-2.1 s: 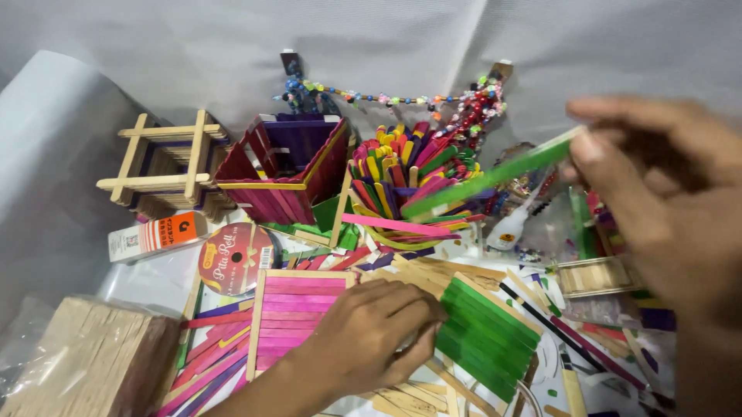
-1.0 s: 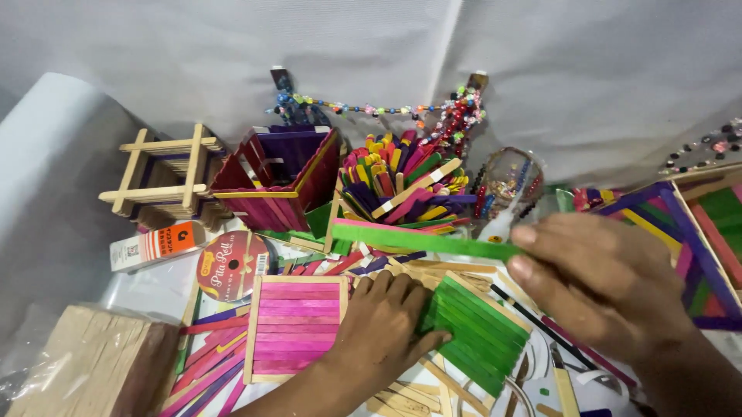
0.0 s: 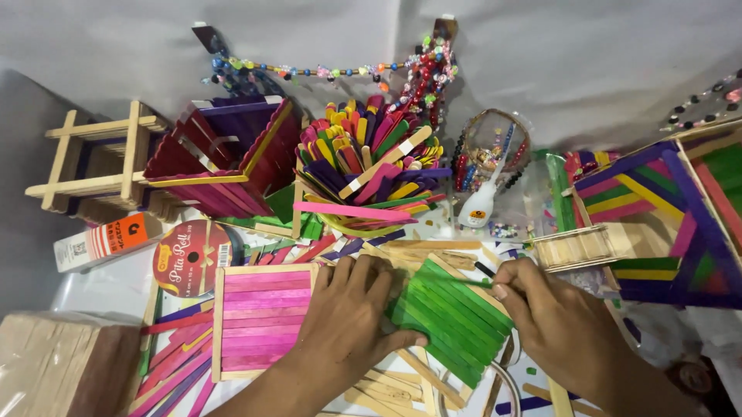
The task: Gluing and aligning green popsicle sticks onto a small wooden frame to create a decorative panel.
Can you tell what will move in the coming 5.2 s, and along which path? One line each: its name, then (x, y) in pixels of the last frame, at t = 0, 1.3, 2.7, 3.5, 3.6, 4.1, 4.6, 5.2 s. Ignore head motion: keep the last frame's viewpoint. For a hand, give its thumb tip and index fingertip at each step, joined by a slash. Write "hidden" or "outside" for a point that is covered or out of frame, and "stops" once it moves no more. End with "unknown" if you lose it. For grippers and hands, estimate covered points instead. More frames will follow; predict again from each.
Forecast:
green popsicle stick: hidden (440, 325) (444, 313) (440, 307) (441, 308) (445, 310) (441, 313) (441, 316)
green popsicle stick panel with wooden frame: (450, 322) (426, 254) (422, 246) (424, 238) (424, 239) (425, 241) (426, 244) (432, 248)
left hand: (426, 341)/(394, 289) (354, 267)/(366, 223) (361, 284)/(365, 223) (375, 315)/(364, 228) (373, 307)/(367, 230) (360, 300)/(355, 232) (354, 287)/(359, 231) (353, 291)/(361, 235)
right hand: (502, 292)/(502, 289) (518, 351)/(498, 310) (513, 315)/(508, 293) (510, 309)/(505, 289) (511, 309)/(504, 289) (524, 312)/(516, 292) (518, 321)/(516, 298) (516, 317)/(510, 296)

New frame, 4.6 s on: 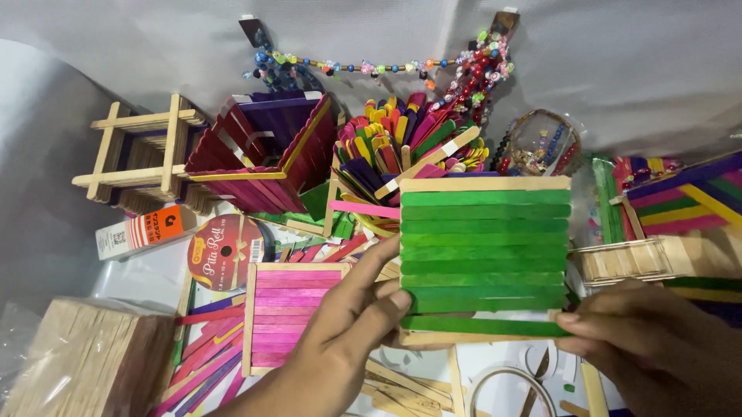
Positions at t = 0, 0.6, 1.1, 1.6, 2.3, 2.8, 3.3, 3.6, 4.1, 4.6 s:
green popsicle stick: (485, 327) (485, 330) (488, 329) (487, 331) (490, 327) (488, 325) (500, 310) (500, 312) (501, 317) (490, 333)
green popsicle stick panel with wooden frame: (483, 257) (489, 261) (489, 262) (489, 264) (485, 260) (484, 259) (501, 247) (509, 252) (508, 260) (495, 279)
left hand: (397, 295)/(399, 236) (397, 299)/(402, 240) (412, 309)/(408, 244) (423, 318)/(439, 243) (437, 324)/(439, 251) (435, 323)/(434, 251) (427, 308)/(397, 209) (426, 312)/(398, 214) (427, 323)/(421, 253) (424, 332)/(416, 261)
right hand: (571, 341)/(571, 317) (568, 337)/(564, 314) (564, 337)/(562, 314) (568, 341)/(557, 311) (561, 337)/(572, 316) (573, 327)/(579, 310) (586, 309)/(577, 313) (576, 311)/(577, 333) (571, 309)/(582, 324) (559, 318)/(577, 340)

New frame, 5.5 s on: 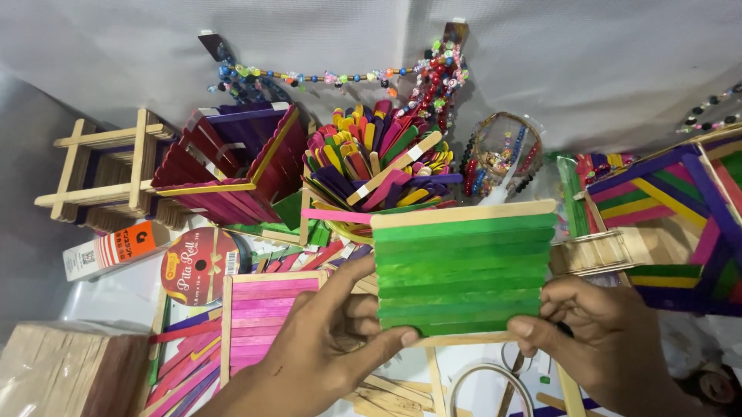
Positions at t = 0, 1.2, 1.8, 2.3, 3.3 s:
green popsicle stick panel with wooden frame: (461, 275) (451, 352) (446, 389) (414, 383) (397, 379)
left hand: (406, 337)/(390, 262) (425, 355)/(413, 337) (437, 346)/(431, 361) (416, 318)/(392, 346) (425, 318)/(410, 335)
right hand: (514, 325)/(540, 323) (513, 339)/(511, 335) (470, 361)/(473, 367) (700, 389)/(678, 380) (528, 342)/(508, 313)

